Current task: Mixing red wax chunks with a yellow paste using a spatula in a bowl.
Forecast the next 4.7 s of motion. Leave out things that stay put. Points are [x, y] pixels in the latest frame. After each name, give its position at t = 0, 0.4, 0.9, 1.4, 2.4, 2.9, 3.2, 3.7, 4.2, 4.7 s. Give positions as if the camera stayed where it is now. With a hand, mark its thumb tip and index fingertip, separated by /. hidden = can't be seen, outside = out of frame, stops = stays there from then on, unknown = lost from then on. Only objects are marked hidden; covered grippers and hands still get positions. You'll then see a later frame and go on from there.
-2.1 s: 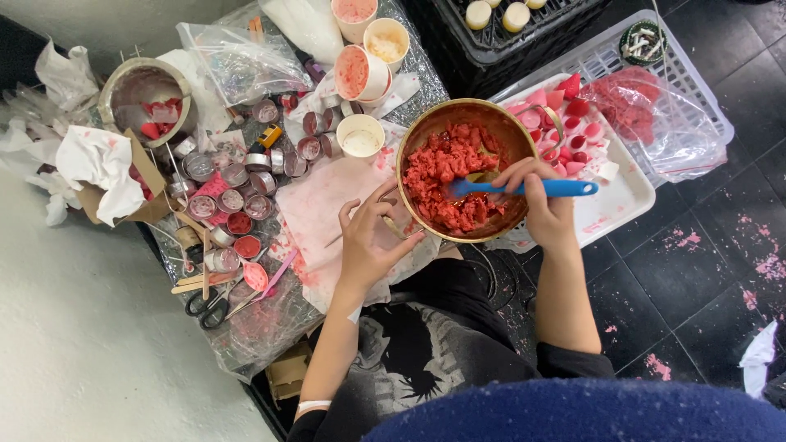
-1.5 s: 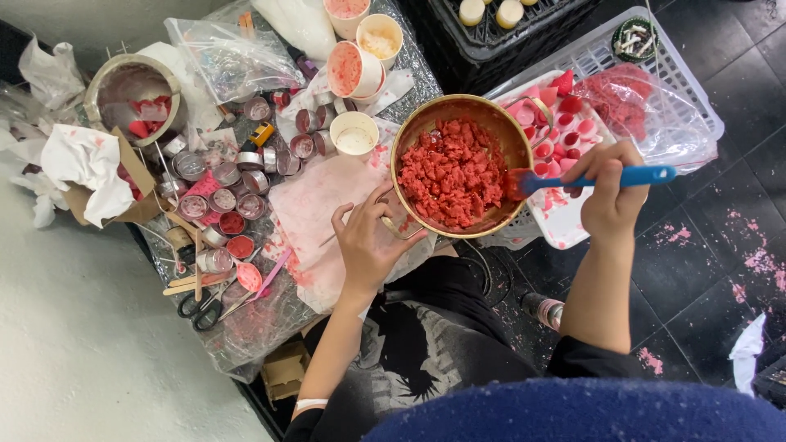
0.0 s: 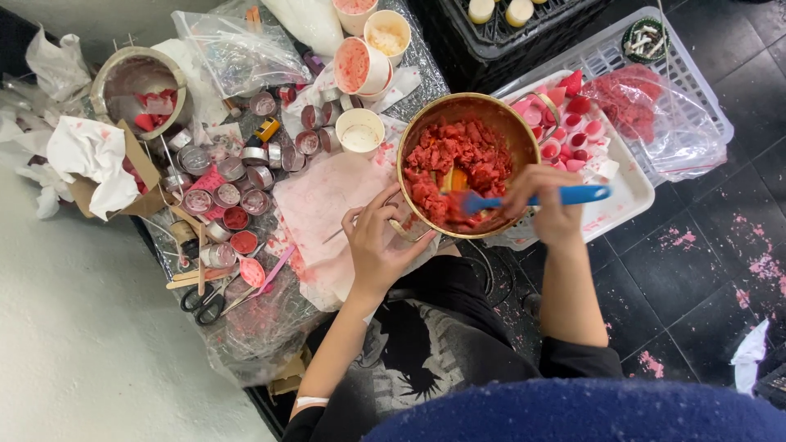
blue silicone spatula: [531, 199] [528, 168] [589, 177] [587, 153] [544, 119] [586, 154] [577, 165] [548, 134] [548, 128] [540, 105]
left hand: [434, 234]/[400, 221] [432, 236]/[399, 221] [431, 235]/[400, 223] [435, 237]/[394, 199] [413, 229]/[393, 218] [416, 226]/[391, 220] [426, 228]/[394, 216] [429, 233]/[394, 222] [423, 233]/[392, 222] [424, 226]/[390, 215]
right hand: [547, 175]/[518, 208] [539, 151]/[515, 178] [619, 152]/[587, 176] [605, 145]/[617, 138] [538, 117]/[551, 106] [592, 128]/[616, 132] [567, 160]/[605, 138] [538, 130]/[574, 122] [537, 126]/[564, 120] [536, 101]/[550, 85]

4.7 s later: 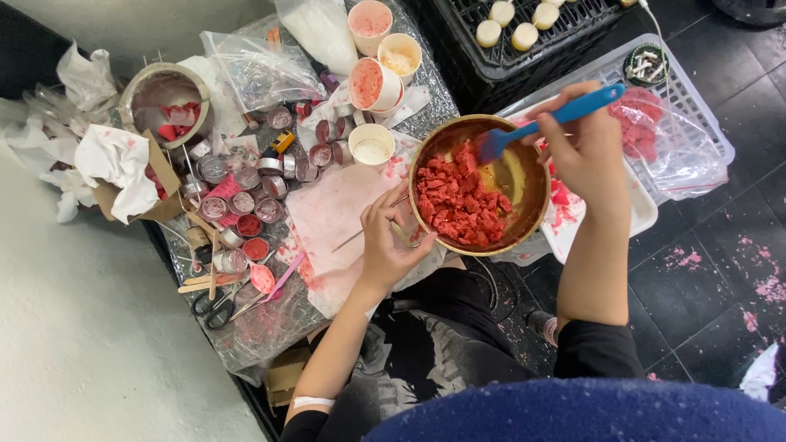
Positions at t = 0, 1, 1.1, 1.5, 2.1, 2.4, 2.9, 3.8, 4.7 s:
blue silicone spatula: [548, 120] [564, 151] [534, 165] [539, 167] [553, 179] [558, 180] [565, 184] [571, 185] [567, 190]
left hand: [434, 234]/[402, 222] [448, 247]/[409, 213] [449, 246]/[410, 212] [450, 248]/[409, 217] [447, 244]/[407, 213] [450, 238]/[414, 199] [471, 196]/[470, 189] [462, 188]/[459, 177] [460, 179]/[457, 169]
right hand: [545, 116]/[558, 102] [576, 140]/[572, 144] [536, 153]/[536, 154] [540, 153]/[536, 156] [548, 173]/[546, 179] [578, 176]/[570, 173] [577, 175]/[567, 175] [596, 177]/[585, 177] [594, 184]/[584, 179]

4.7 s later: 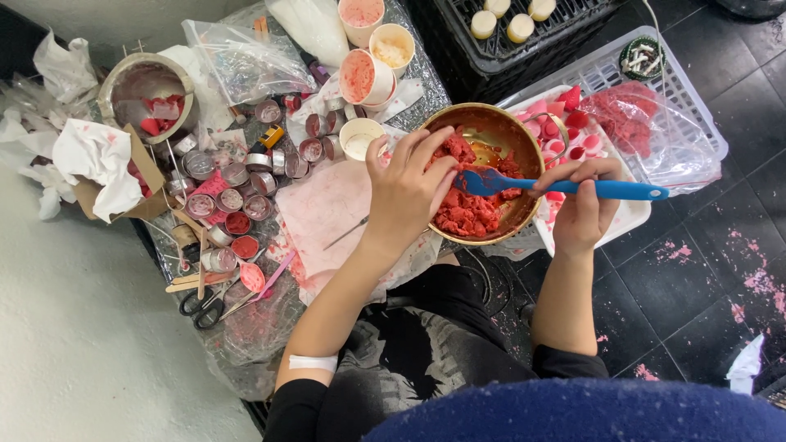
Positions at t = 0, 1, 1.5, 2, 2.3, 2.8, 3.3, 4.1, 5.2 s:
blue silicone spatula: [562, 187] [556, 199] [552, 198] [552, 199] [550, 199] [560, 188] [567, 188] [556, 189] [533, 137]
left hand: [453, 175]/[450, 165] [463, 184]/[460, 176] [461, 195]/[463, 168] [469, 189]/[467, 183] [465, 183]/[466, 175] [459, 197]/[454, 194] [466, 194]/[460, 180] [437, 224]/[419, 196] [429, 240]/[404, 218]
right hand: [589, 180]/[580, 175] [569, 194]/[564, 189] [566, 194]/[564, 189] [564, 195]/[558, 191] [561, 195]/[554, 191] [581, 180]/[577, 178] [620, 170]/[611, 171] [598, 171]/[571, 188] [560, 110]/[547, 123]

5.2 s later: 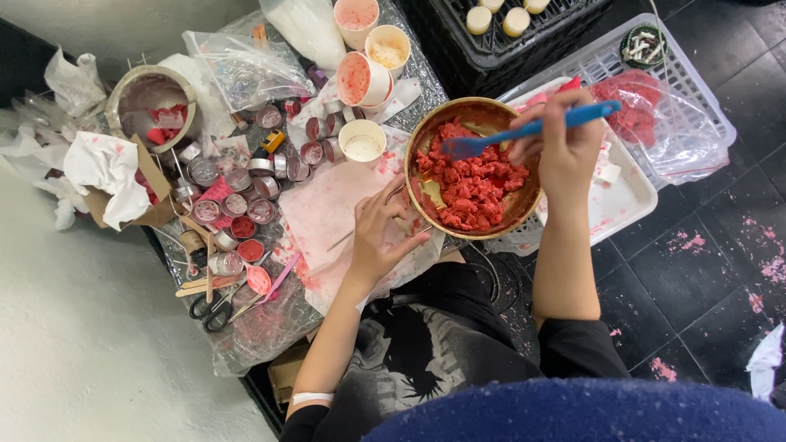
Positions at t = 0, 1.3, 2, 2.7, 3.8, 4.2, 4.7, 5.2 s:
blue silicone spatula: [531, 129] [469, 157] [536, 146] [533, 168] [563, 133] [583, 136] [569, 171] [539, 173]
right hand: [556, 101]/[544, 114] [473, 137]/[465, 158] [588, 124]/[537, 140] [554, 167]/[528, 171] [573, 125]/[581, 115] [597, 119]/[594, 126] [581, 145]/[571, 153] [558, 156]/[557, 158]

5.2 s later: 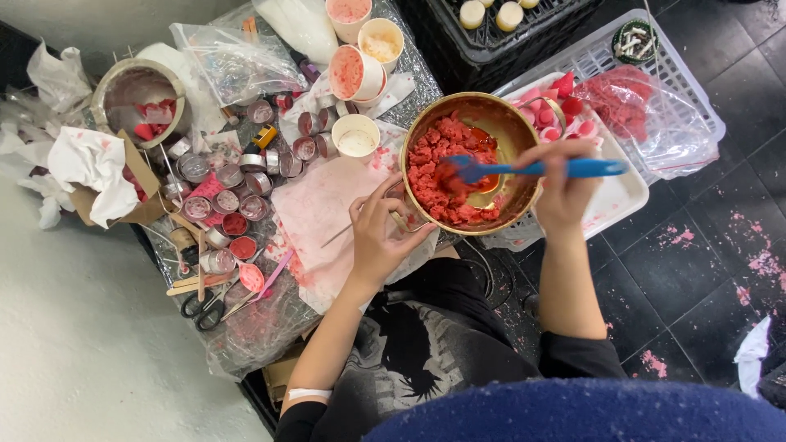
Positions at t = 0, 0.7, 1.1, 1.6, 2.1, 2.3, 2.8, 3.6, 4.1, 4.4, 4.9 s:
blue silicone spatula: [534, 168] [499, 191] [488, 176] [479, 138] [470, 104] [465, 114] [456, 182] [463, 141] [485, 113] [465, 121] [462, 151]
left hand: [434, 231]/[408, 198] [433, 233]/[405, 213] [431, 233]/[404, 214] [424, 230]/[399, 215] [419, 236]/[399, 217] [421, 234]/[400, 215] [428, 234]/[401, 215] [430, 237]/[403, 216] [431, 236]/[405, 218] [429, 228]/[404, 214] [427, 226]/[401, 211]
right hand: [553, 151]/[552, 153] [514, 173]/[509, 175] [503, 157]/[500, 161] [475, 118]/[469, 129] [475, 83]/[464, 104] [475, 96]/[458, 116] [470, 178]/[464, 199] [460, 130]/[452, 140] [497, 99]/[483, 101] [479, 114]/[463, 117] [480, 146]/[461, 156]

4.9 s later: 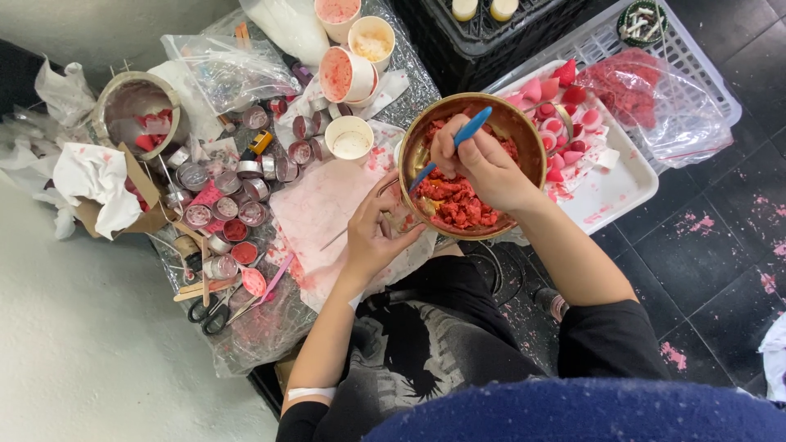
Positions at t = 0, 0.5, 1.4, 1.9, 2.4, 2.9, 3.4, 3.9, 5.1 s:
blue silicone spatula: [451, 149] [446, 160] [540, 168] [557, 123] [576, 125] [570, 164] [577, 165] [556, 170] [514, 167]
left hand: [423, 225]/[396, 211] [425, 224]/[396, 210] [426, 231]/[396, 195] [430, 235]/[397, 215] [432, 231]/[395, 214] [441, 236]/[399, 222] [440, 235]/[398, 226] [444, 237]/[400, 228] [432, 237]/[414, 237]
right hand: [469, 143]/[451, 153] [471, 160]/[444, 169] [600, 159]/[553, 173] [571, 126]/[581, 111] [587, 115]/[589, 116] [582, 141]/[581, 145] [597, 155]/[596, 155] [578, 145]/[570, 149] [532, 142]/[524, 160]

